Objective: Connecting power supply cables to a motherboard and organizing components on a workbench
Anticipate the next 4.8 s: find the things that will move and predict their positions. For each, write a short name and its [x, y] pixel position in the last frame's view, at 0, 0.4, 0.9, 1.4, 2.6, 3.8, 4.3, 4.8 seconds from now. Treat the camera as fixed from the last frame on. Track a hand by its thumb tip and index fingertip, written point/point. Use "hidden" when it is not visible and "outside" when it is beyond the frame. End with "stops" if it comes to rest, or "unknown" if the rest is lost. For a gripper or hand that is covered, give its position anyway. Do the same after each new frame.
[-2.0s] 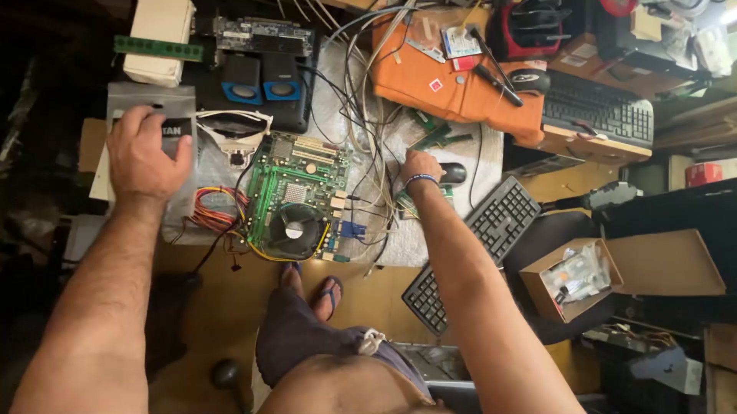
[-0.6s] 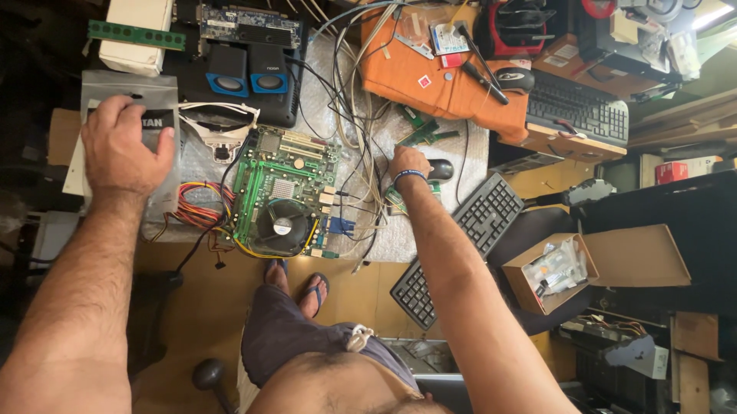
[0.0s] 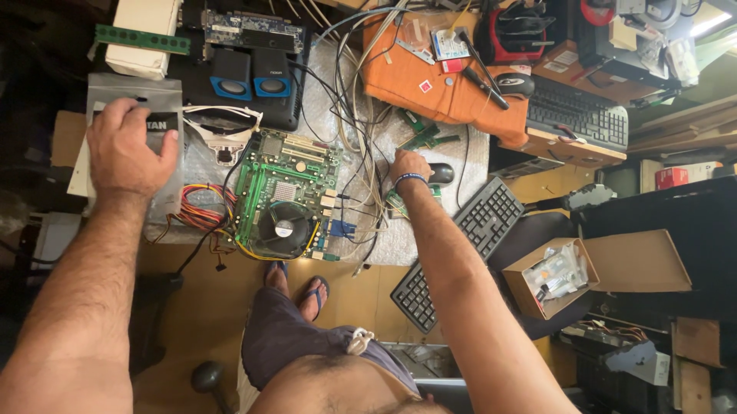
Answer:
left hand: [172, 134]/[147, 113] [171, 134]/[146, 113] [172, 134]/[146, 112] [172, 133]/[147, 113] [171, 135]/[147, 113] [169, 134]/[145, 113] [168, 131]/[139, 108] [129, 112]/[116, 96]
right hand: [402, 163]/[398, 163] [400, 162]/[398, 163] [401, 161]/[398, 163] [401, 162]/[398, 163] [401, 162]/[399, 162] [403, 157]/[399, 161] [402, 174]/[400, 168] [253, 159]/[255, 143]

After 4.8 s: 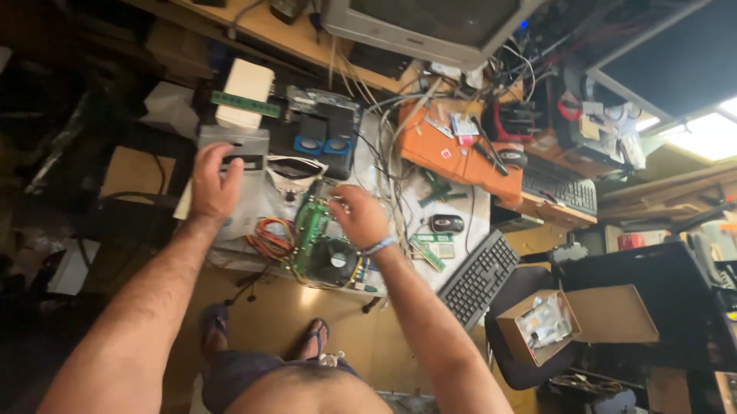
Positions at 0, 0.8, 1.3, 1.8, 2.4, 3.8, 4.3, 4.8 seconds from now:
black power cord: hidden hidden [190, 200] [180, 205] [163, 200] outside outside outside
left hand: [238, 160]/[231, 148] [169, 195]/[167, 176] [185, 218]/[181, 202] [179, 215]/[175, 198] [165, 207]/[156, 198] outside outside outside
right hand: [330, 203]/[332, 191] [182, 178]/[184, 151] [171, 180]/[182, 155] [168, 178]/[179, 157] [166, 180]/[179, 158] [202, 175]/[201, 150] [68, 257]/[60, 232] outside

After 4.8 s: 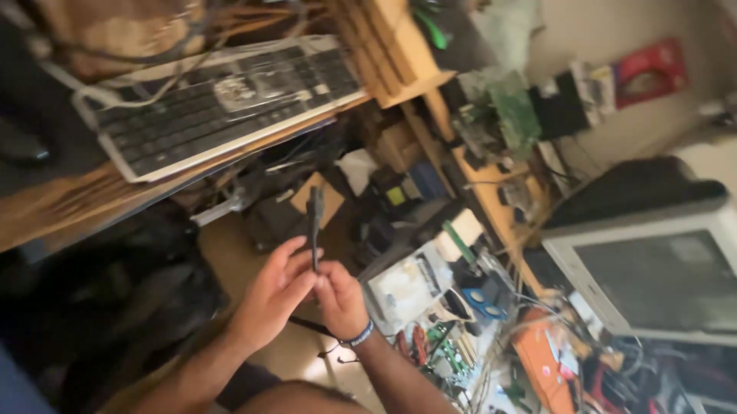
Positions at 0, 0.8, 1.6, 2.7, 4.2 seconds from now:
grey Manhattan plastic bag: [410, 287] [410, 287] [410, 287] [410, 287] [484, 289]
black power cord: [316, 224] [406, 133] [458, 70] hidden hidden
left hand: [311, 275]/[305, 240] [281, 294]/[283, 274] [387, 147]/[385, 138] [370, 126]/[380, 121] [487, 270]/[497, 258]
right hand: [318, 279]/[313, 274] [394, 164]/[383, 157] [524, 40]/[526, 33] [541, 289]/[532, 277] outside

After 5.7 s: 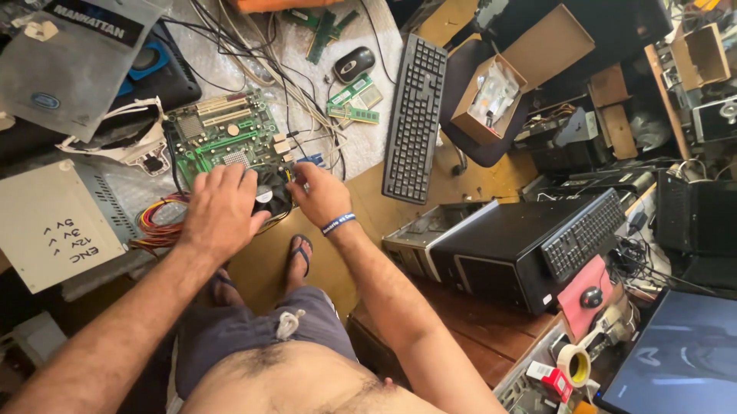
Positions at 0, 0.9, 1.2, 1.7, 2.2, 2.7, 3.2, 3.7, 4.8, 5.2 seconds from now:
yellow and black CPU power cable: [280, 216] [287, 210] [293, 200] [297, 195] [298, 191] [298, 190] [298, 190] [298, 192] [288, 252] [260, 252]
left hand: [262, 216]/[252, 172] [263, 219]/[261, 173] [264, 218]/[264, 170] [269, 199]/[266, 171] [266, 197]/[269, 169] [270, 208]/[268, 169] [273, 218]/[267, 169] [272, 217]/[266, 169] [251, 265]/[247, 236] [170, 274]/[160, 253]
right hand: [289, 185]/[295, 169] [286, 176]/[292, 172] [285, 178]/[291, 175] [296, 171]/[306, 171] [296, 183]/[298, 172] [289, 177]/[290, 167] [291, 176]/[292, 166] [290, 175]/[294, 168] [277, 279]/[272, 244] [272, 289]/[271, 275]

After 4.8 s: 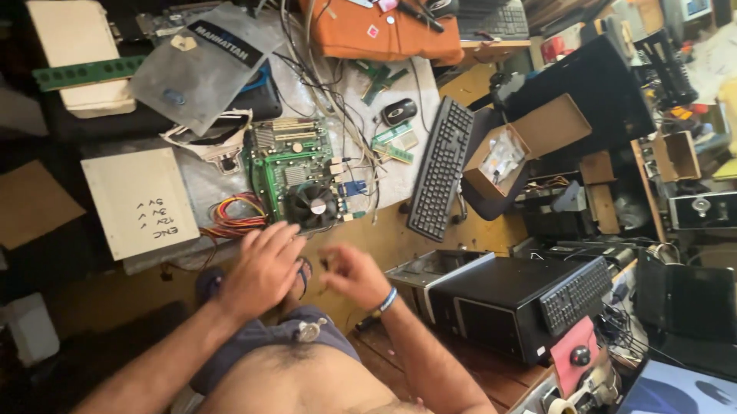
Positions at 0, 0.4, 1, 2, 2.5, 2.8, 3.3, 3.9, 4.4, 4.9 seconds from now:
yellow and black CPU power cable: [316, 265] [281, 263] [267, 246] [221, 261] stops
left hand: [302, 264]/[306, 237] [236, 259]/[234, 238] [227, 232]/[227, 235] [254, 273]/[248, 261] [263, 260]/[251, 247] [277, 253]/[251, 236] [258, 254]/[245, 247] [319, 241]/[315, 229] [333, 234]/[329, 227] [302, 241]/[297, 239]
right hand: [321, 282]/[320, 249] [301, 295]/[300, 282] [283, 253]/[281, 239] [272, 211]/[263, 192] [255, 214]/[249, 213] [273, 218]/[268, 215] [292, 225]/[284, 220] [296, 215]/[290, 199] [255, 211]/[255, 212] [267, 209]/[261, 198]

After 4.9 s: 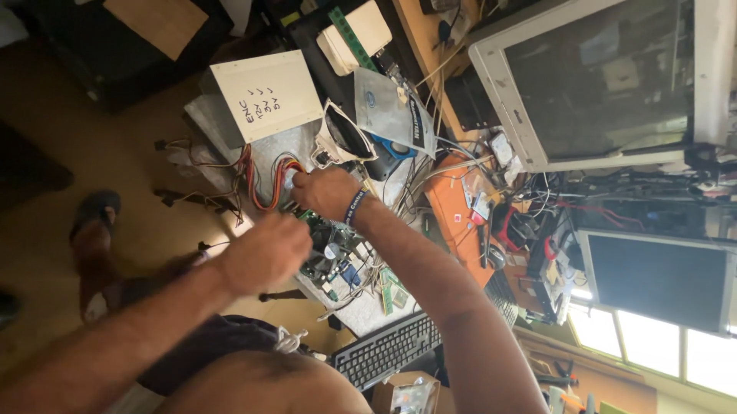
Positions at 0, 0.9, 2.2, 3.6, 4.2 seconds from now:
beige power supply unit: [266, 95] [266, 95] [266, 95] [278, 96] [157, 71]
multicolored power cable bundle: [269, 182] [268, 184] [262, 185] [262, 217] [203, 250]
left hand: [303, 252]/[303, 246] [323, 279]/[315, 225] [337, 268]/[334, 222] [273, 145]/[270, 64] [157, 151]/[110, 62]
right hand: [297, 208]/[304, 198] [296, 206]/[301, 201] [294, 206]/[301, 206] [251, 326]/[247, 292] [256, 340]/[240, 312]

